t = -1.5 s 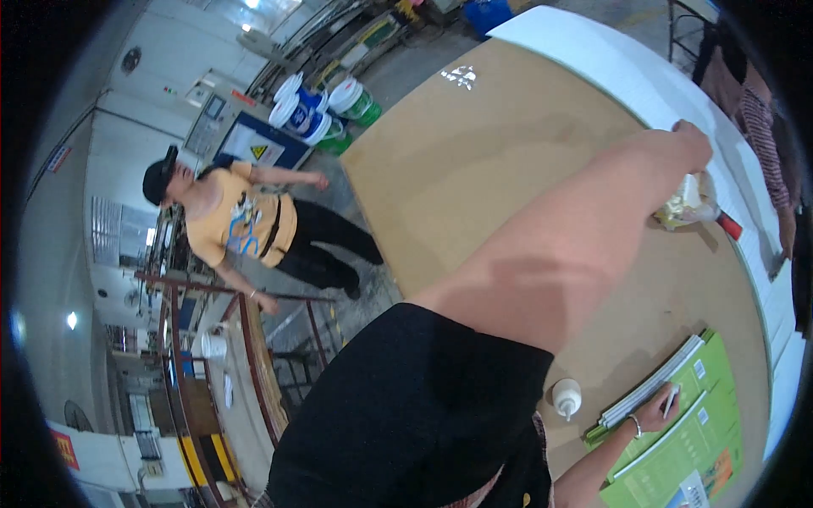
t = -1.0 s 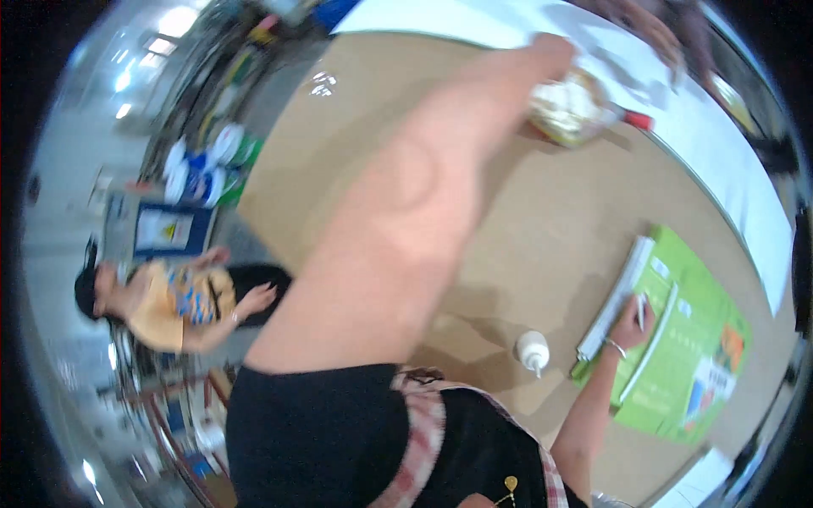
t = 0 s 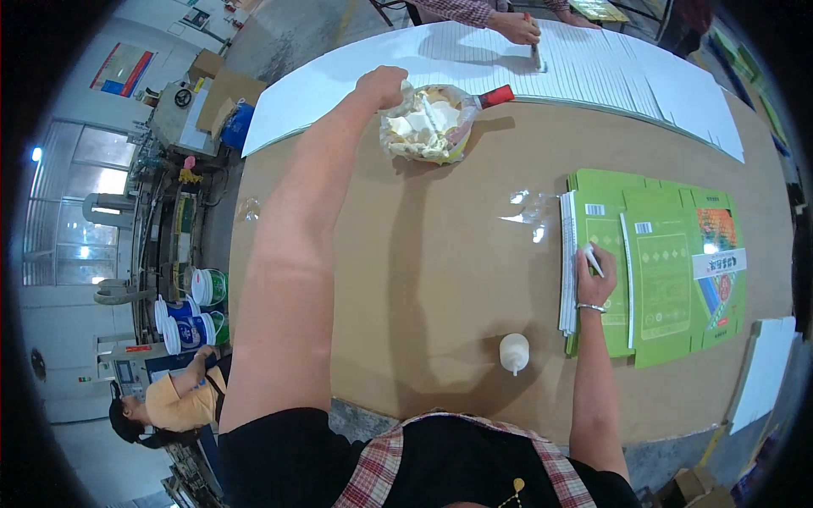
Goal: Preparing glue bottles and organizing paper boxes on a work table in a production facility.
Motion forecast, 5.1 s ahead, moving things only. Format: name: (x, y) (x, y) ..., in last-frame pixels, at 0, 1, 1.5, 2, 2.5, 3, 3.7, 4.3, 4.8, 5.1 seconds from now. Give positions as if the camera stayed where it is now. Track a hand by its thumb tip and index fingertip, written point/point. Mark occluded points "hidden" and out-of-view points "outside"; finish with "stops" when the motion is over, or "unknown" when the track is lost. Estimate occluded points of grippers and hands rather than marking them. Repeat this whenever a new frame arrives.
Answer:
left hand: (393, 97)/(402, 80) (419, 103)/(393, 82) (406, 97)/(402, 80) (407, 99)/(400, 86) (404, 91)/(405, 81) (401, 87)/(403, 77) (403, 87)/(402, 75) (392, 101)/(399, 79) (392, 96)/(404, 77) (390, 93)/(405, 75)

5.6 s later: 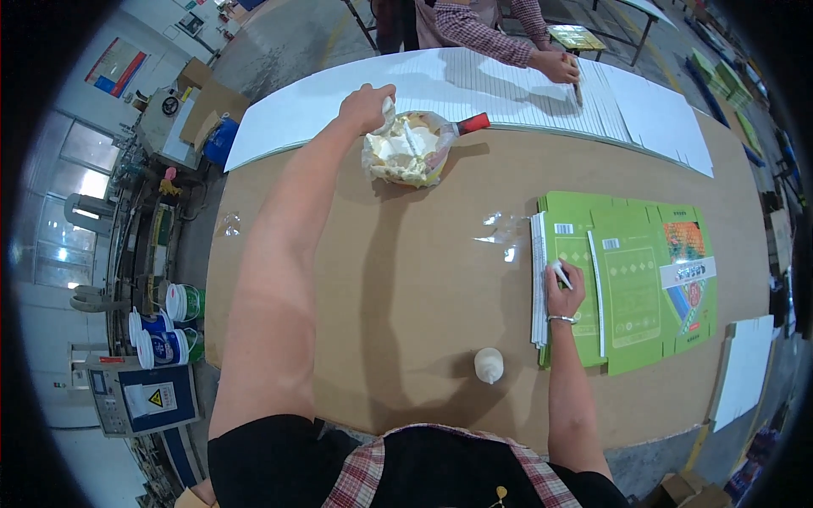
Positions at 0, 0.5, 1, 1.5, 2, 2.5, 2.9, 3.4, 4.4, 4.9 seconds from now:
white plastic glue bottle: (387, 114) (387, 114) (385, 117) (389, 120) (392, 119) (395, 117) (398, 114) (384, 119) (375, 130) (374, 131)
left hand: (375, 115)/(390, 101) (374, 113)/(390, 99) (374, 121)/(385, 103) (378, 127)/(390, 108) (379, 123)/(393, 105) (384, 123)/(398, 107) (385, 120)/(400, 103) (382, 132)/(381, 108) (389, 138)/(376, 120) (388, 146)/(371, 125)

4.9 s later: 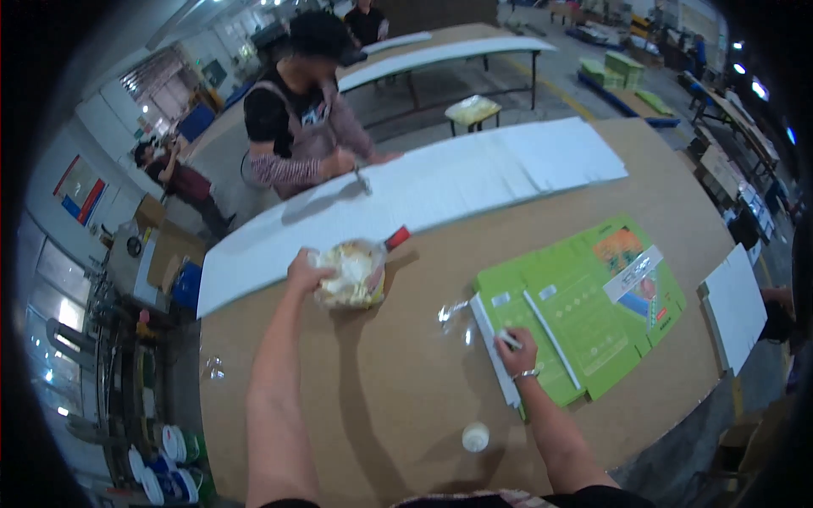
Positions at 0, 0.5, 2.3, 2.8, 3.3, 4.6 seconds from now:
white plastic glue bottle: (319, 262) (318, 255) (328, 245) (330, 245) (333, 246) (329, 258)
left hand: (334, 273)/(315, 257) (328, 263)/(313, 250) (326, 255)/(325, 238) (329, 254)/(326, 237) (330, 253)/(327, 237) (335, 262)/(323, 249)

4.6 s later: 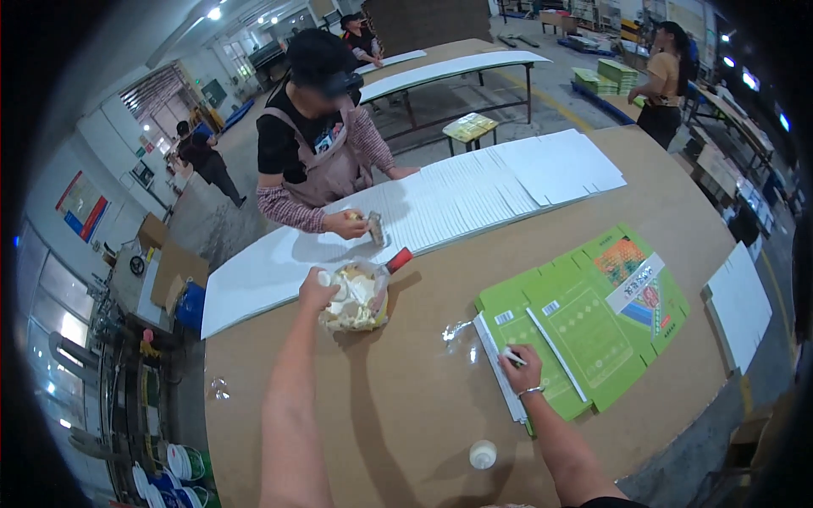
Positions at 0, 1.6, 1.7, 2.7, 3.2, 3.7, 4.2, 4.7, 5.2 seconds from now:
white plastic glue bottle: (330, 282) (324, 274) (324, 275) (329, 273) (334, 274) (344, 274) (334, 270) (327, 342) (375, 412)
white pointed nozzle cap: (512, 356) (516, 353) (516, 351) (516, 352) (515, 352) (516, 352) (516, 350) (520, 344) (384, 398)
left hand: (335, 286)/(323, 274) (325, 280)/(319, 264) (325, 283)/(320, 265) (324, 282)/(325, 264) (330, 282)/(329, 266) (341, 282)/(339, 266) (332, 267)/(327, 265) (308, 343)/(327, 330) (356, 410)/(381, 399)
right hand: (502, 358)/(511, 349) (505, 352)/(512, 343) (505, 352)/(513, 342) (505, 352)/(511, 342) (505, 353)/(512, 342) (505, 352)/(512, 342) (506, 352)/(513, 342) (508, 346)/(513, 333) (384, 417)/(381, 395)

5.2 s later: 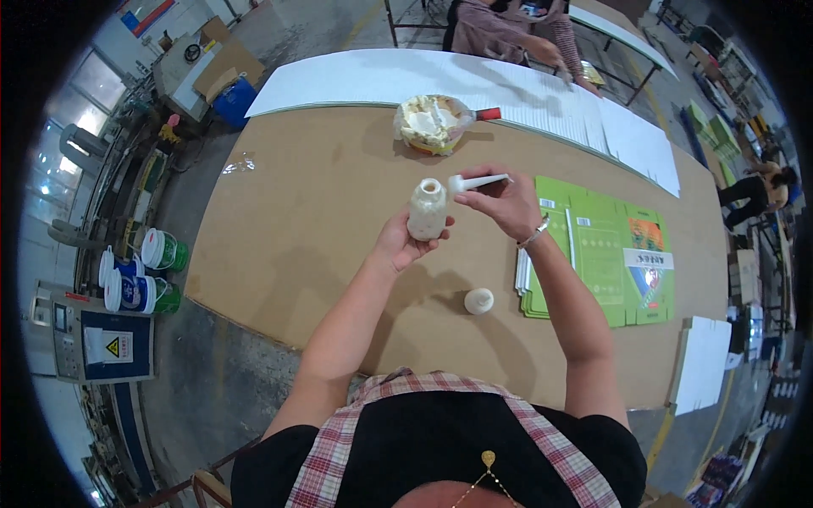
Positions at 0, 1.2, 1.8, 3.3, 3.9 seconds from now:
white plastic glue bottle: (427, 211) (462, 318) (473, 337) (475, 322) (479, 336)
white pointed nozzle cap: (471, 183) (490, 318) (519, 346) (514, 321) (508, 329)
left hand: (412, 200)/(438, 202) (465, 292)/(492, 297) (480, 369)/(494, 316) (486, 351)/(491, 308) (495, 353)/(496, 317)
right hand: (463, 198)/(467, 181) (496, 338)/(489, 311) (515, 367)/(509, 343) (494, 340)/(511, 314) (491, 350)/(507, 323)

